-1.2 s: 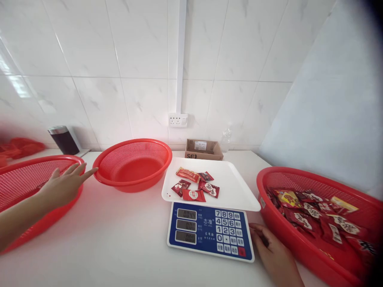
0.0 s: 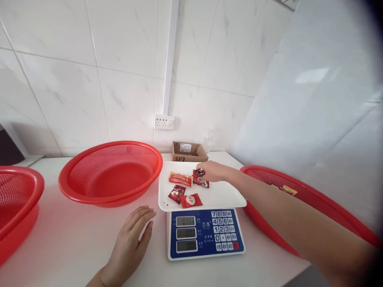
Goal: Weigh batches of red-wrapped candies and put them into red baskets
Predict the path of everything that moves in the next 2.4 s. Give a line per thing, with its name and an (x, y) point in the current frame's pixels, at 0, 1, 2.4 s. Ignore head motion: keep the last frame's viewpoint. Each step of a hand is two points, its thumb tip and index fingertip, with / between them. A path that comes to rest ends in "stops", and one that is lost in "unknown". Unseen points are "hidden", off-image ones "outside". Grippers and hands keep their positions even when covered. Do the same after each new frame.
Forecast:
long orange-red candy packet: (180, 179) (157, 150) (130, 173)
small dark red candy: (200, 172) (107, 195) (107, 195)
right hand: (204, 177)/(199, 176) (163, 151)/(166, 138) (189, 201)/(178, 192)

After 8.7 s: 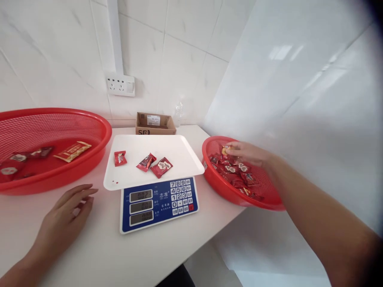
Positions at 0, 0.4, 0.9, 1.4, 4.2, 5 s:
red and yellow candy packet: (227, 151) (163, 145) (141, 159) (145, 159) stops
right hand: (223, 151)/(220, 150) (162, 140)/(162, 138) (130, 151)/(131, 149) (129, 169)/(133, 170) (203, 197)/(200, 192) (203, 198)/(201, 193)

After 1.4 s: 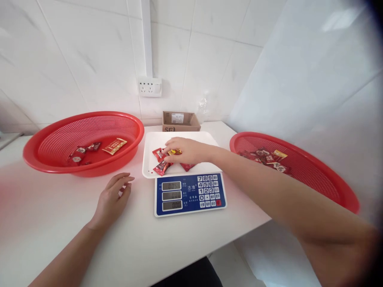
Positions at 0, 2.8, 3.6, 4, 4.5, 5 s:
small red plastic basket: (85, 143) hidden hidden (69, 146) (81, 145) (75, 146)
right hand: (164, 160)/(165, 161) (232, 194)/(229, 189) (232, 194)/(229, 190) (232, 193)/(230, 190) (233, 194)/(231, 189) (185, 167)/(180, 161)

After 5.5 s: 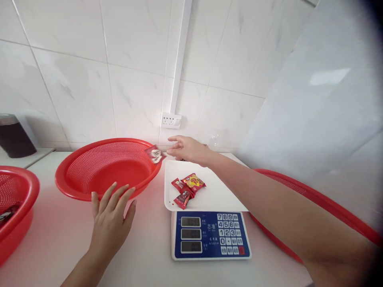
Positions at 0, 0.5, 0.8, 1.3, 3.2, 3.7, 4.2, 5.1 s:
small bright red candy: (178, 185) (165, 165) (129, 177) hidden hidden hidden hidden hidden
red and black candy: (184, 198) (184, 198) (183, 199) (130, 161) hidden hidden (104, 166) (104, 166)
red candy with white label: (155, 154) (102, 186) stops
red and white candy packet: hidden hidden hidden hidden hidden hidden (208, 183) (195, 191)
plain red candy packet: hidden hidden hidden hidden hidden hidden (218, 183) (204, 192)
red candy with white label: hidden hidden hidden hidden hidden (282, 188) (211, 169) (200, 170)
right hand: (169, 153)/(166, 142) (163, 171)/(162, 169) (180, 192)/(168, 186) (159, 161)/(156, 148) (261, 215)/(251, 203) (282, 193)/(279, 189) (211, 178)/(210, 171) (205, 177)/(200, 174)

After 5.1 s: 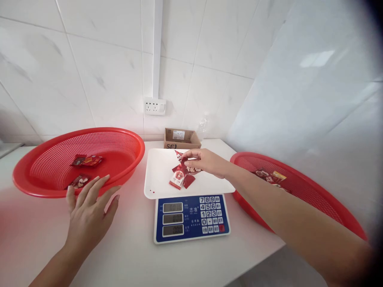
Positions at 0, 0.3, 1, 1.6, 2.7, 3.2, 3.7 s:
red and white candy packet: (177, 179) (168, 182) stops
red candy with white label: (181, 157) (189, 158) (166, 163) stops
right hand: (185, 164)/(181, 161) (189, 160)/(185, 156) (179, 155)/(176, 143) (275, 194)/(276, 182) (271, 190)/(270, 182) (261, 205)/(259, 205) (251, 163)/(256, 170)

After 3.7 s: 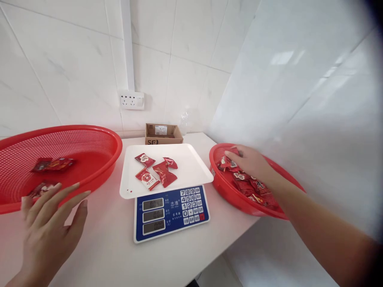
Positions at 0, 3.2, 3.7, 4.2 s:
small red plastic basket: (57, 166) hidden (36, 162) (34, 168)
narrow red candy: (231, 151) (178, 174) stops
right hand: (225, 153)/(230, 160) (209, 202)/(208, 197) stops

